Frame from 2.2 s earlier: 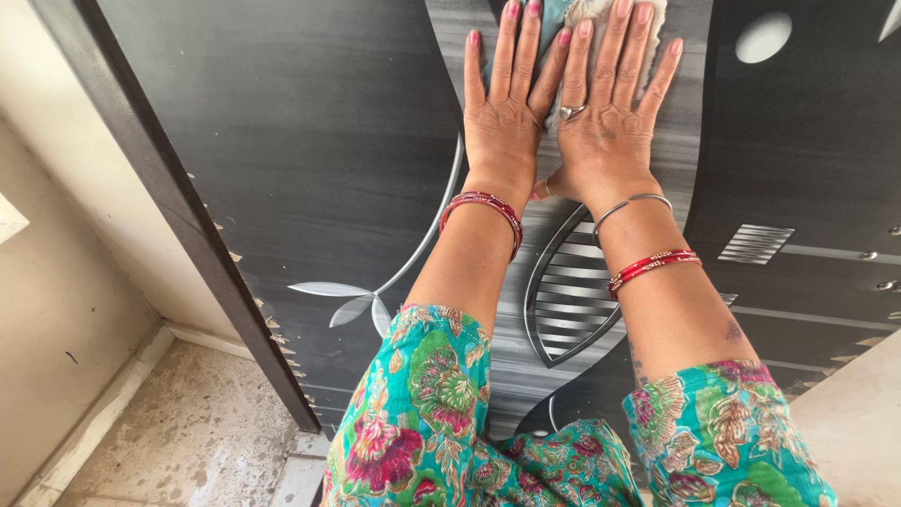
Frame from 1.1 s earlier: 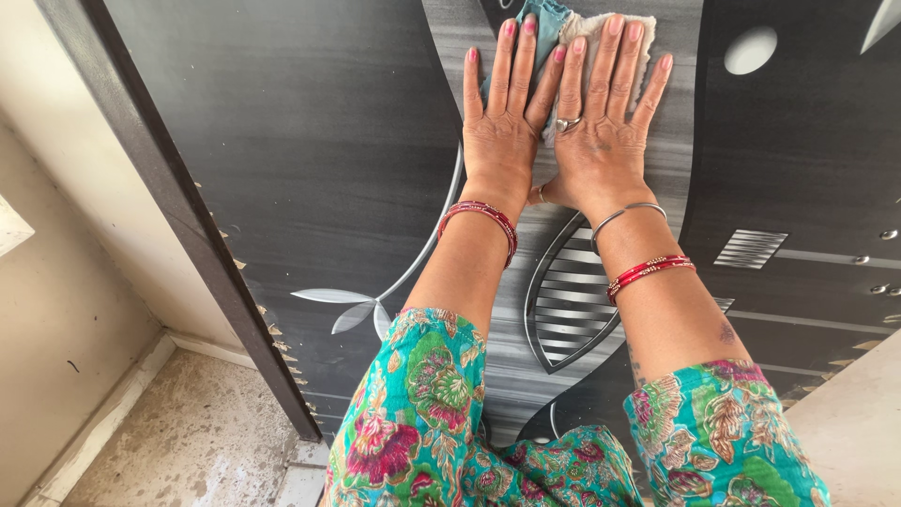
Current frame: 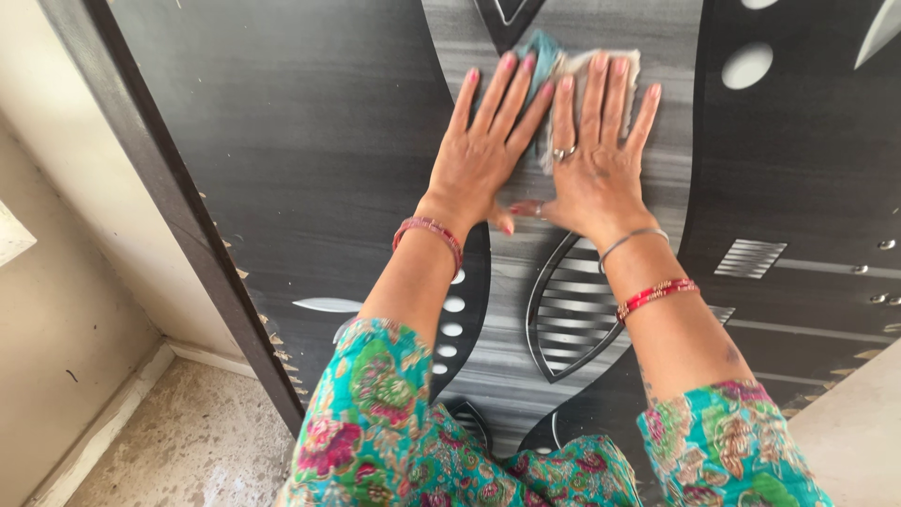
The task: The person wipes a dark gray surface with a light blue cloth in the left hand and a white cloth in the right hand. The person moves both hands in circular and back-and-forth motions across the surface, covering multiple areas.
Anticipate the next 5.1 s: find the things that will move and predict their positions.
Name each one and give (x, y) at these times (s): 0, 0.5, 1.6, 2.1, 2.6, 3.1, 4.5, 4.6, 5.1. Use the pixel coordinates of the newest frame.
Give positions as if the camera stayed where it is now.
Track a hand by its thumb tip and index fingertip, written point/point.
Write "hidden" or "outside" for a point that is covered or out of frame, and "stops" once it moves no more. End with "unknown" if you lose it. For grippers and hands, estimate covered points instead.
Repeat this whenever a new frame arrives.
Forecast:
light blue cloth: (529, 70) (438, 137) (361, 114) (496, 30) (560, 226) (662, 182) (475, 295) (436, 286) (440, 108)
white cloth: (591, 101) (489, 130) (442, 88) (577, 35) (596, 223) (703, 196) (511, 293) (471, 279) (675, 139)
left hand: (505, 232)/(546, 79) (507, 238)/(451, 145) (436, 173)/(359, 116) (574, 166)/(493, 50) (569, 314)/(560, 229) (633, 304)/(653, 193) (463, 344)/(474, 296) (437, 336)/(431, 288) (510, 196)/(445, 121)
right hand: (519, 216)/(574, 77) (469, 204)/(456, 136) (437, 159)/(414, 96) (537, 111)/(535, 41) (572, 268)/(576, 221) (630, 249)/(677, 195) (466, 319)/(497, 283) (442, 309)/(457, 272) (603, 177)/(679, 118)

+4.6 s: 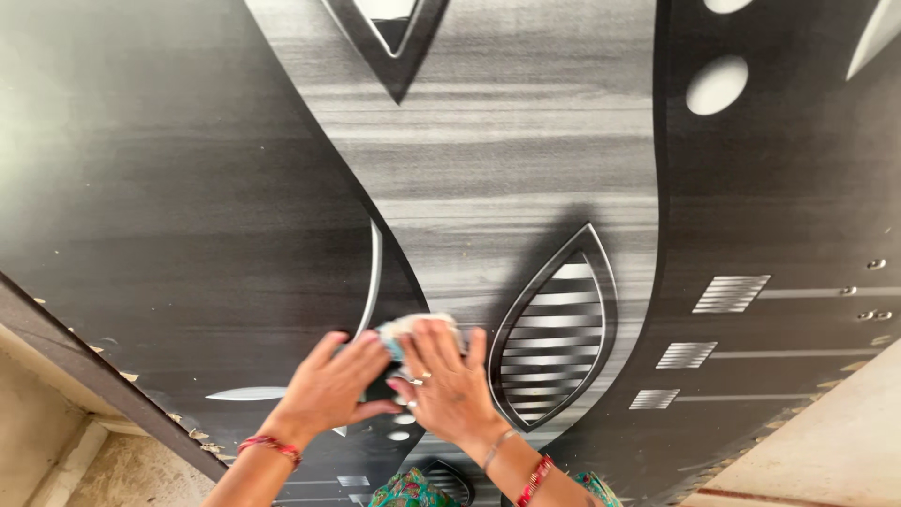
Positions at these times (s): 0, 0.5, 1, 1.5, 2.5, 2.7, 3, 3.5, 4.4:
light blue cloth: (389, 346) (342, 151) (423, 123) (439, 137) (407, 166) outside (474, 175) (382, 277) (487, 288)
white cloth: (425, 338) (647, 164) (539, 72) (754, 230) (700, 209) (653, 165) (637, 175) (644, 177) (539, 253)
left hand: (395, 409)/(383, 349) (449, 250)/(351, 166) (491, 240)/(427, 137) (515, 263)/(442, 152) (439, 82)/outside (653, 150)/outside (553, 103)/outside (411, 346)/(385, 287) (460, 352)/(478, 289)
right hand: (394, 380)/(407, 333) (561, 218)/(648, 136) (509, 168)/(511, 70) (672, 253)/(771, 218) (612, 247)/(701, 189) (566, 222)/(655, 158) (561, 233)/(630, 161) (569, 229)/(636, 162) (492, 304)/(507, 248)

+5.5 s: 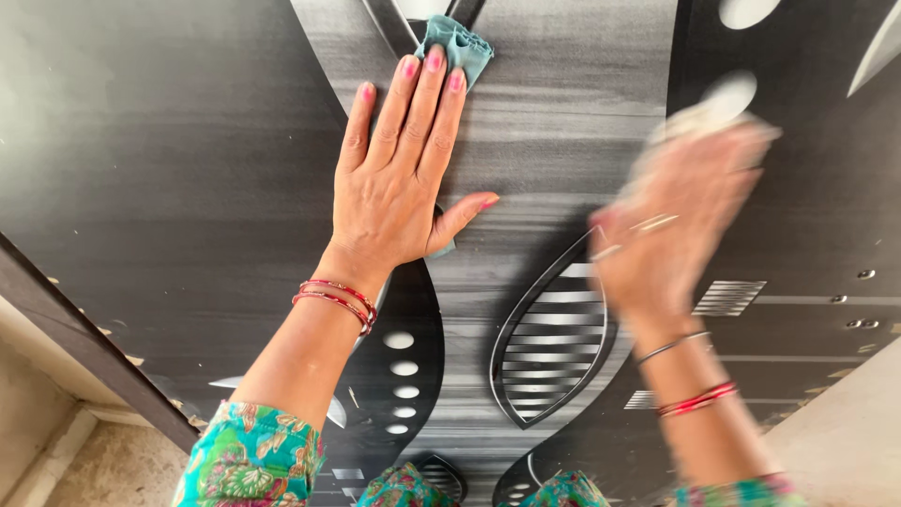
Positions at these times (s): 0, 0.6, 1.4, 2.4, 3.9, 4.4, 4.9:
light blue cloth: (450, 59) (469, 101) (468, 108) (460, 126) (587, 317) (313, 223) (279, 254)
white cloth: (697, 148) (831, 234) (752, 285) (626, 316) (666, 326) (560, 171) outside
left hand: (502, 195)/(454, 82) (502, 223)/(473, 116) (494, 223)/(470, 124) (488, 221)/(467, 136) (585, 369)/(581, 318) (401, 274)/(323, 228) (380, 287)/(285, 259)
right hand: (609, 209)/(681, 147) (748, 252)/(848, 233) (671, 303)/(766, 279) (586, 327)/(605, 315) (602, 349)/(682, 320) (465, 240)/(548, 154) (405, 89)/outside

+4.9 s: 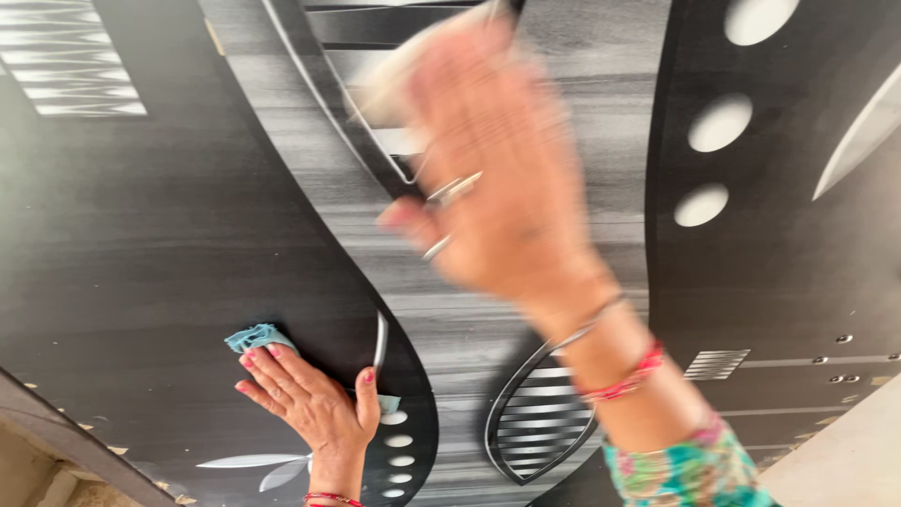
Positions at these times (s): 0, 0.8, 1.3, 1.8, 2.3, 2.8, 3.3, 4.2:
light blue cloth: (263, 342) (757, 212) (336, 222) (740, 74) (302, 218) (351, 323) (313, 269) (365, 293)
white cloth: (429, 73) (697, 345) (729, 320) (719, 203) (703, 210) (602, 279) (424, 58) (545, 242)
left hand: (367, 365)/(270, 346) (715, 311)/(747, 218) (332, 98)/(105, 4) (724, 227)/(709, 86) (305, 105)/(95, 11) (415, 388)/(350, 326) (412, 335)/(314, 276) (452, 344)/(366, 299)
right hand: (384, 212)/(420, 78) (607, 370)/(704, 346) (645, 342)/(747, 316) (619, 261)/(727, 203) (637, 258)/(722, 203) (532, 321)/(597, 268) (389, 183)/(389, 60) (513, 331)/(520, 253)

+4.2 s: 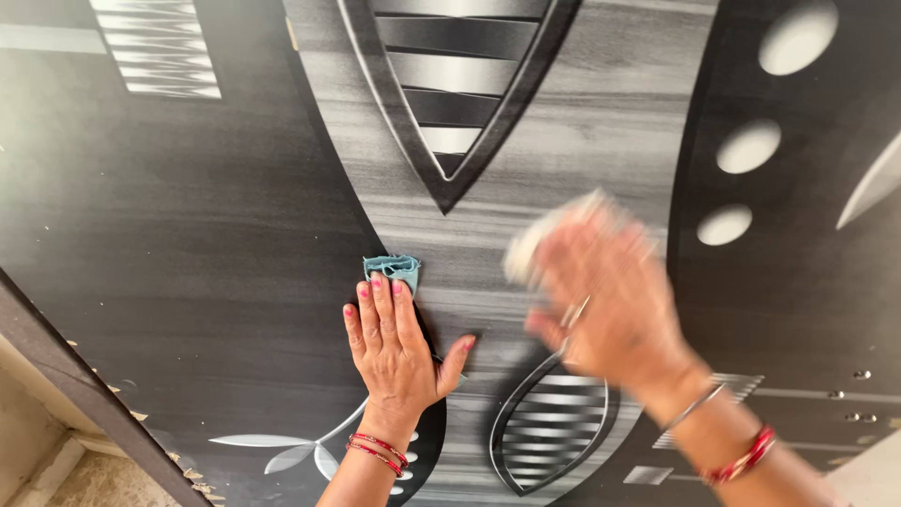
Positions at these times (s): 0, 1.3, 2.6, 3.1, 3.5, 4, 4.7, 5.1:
light blue cloth: (393, 277) (736, 288) (586, 230) (519, 330) (528, 347) (480, 382) (367, 374) (366, 382)
white cloth: (566, 239) (849, 129) (893, 162) (607, 345) (629, 327) (614, 377) (376, 61) (309, 281)
left hand: (470, 332)/(394, 283) outside/(732, 491) (616, 269)/(573, 200) (520, 354)/(530, 317) (534, 382)/(539, 336) (482, 405)/(477, 368) (404, 396)/(351, 365) (403, 402)/(351, 364)
right hand: (530, 321)/(542, 248) (716, 206)/(828, 147) (713, 229)/outside (541, 372)/(601, 335) (573, 361)/(630, 321) (536, 393)/(619, 375) (366, 189)/(339, 80) (340, 321)/(272, 292)

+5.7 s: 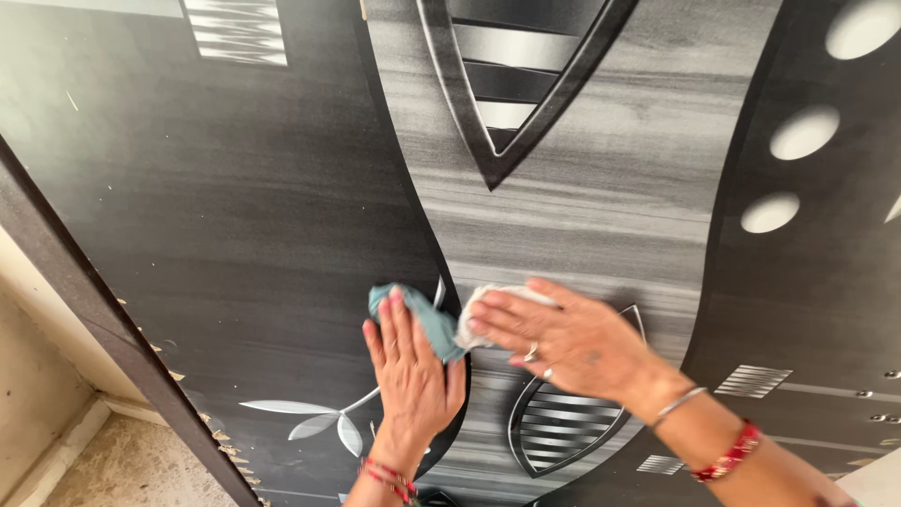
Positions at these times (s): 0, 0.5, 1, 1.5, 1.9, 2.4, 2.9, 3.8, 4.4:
light blue cloth: (417, 321) (527, 195) (545, 213) (535, 231) (513, 230) (592, 307) (389, 317) (350, 342) (387, 176)
white cloth: (501, 313) (721, 125) (884, 101) (808, 353) (565, 315) (726, 344) (728, 358) stops
left hand: (455, 352)/(410, 303) (566, 259)/(531, 179) (588, 262)/(570, 205) (575, 270)/(549, 206) (546, 273)/(528, 215) (601, 347)/(604, 294) (437, 333)/(375, 295) (397, 350)/(326, 323) (420, 199)/(384, 143)
right hand: (507, 353)/(468, 304) (637, 231)/(698, 128) (808, 165)/outside (730, 351)/(827, 348) (503, 356)/(551, 303) (664, 366)/(740, 345) (689, 374)/(737, 349) (687, 372)/(754, 365) (684, 375)/(744, 359)

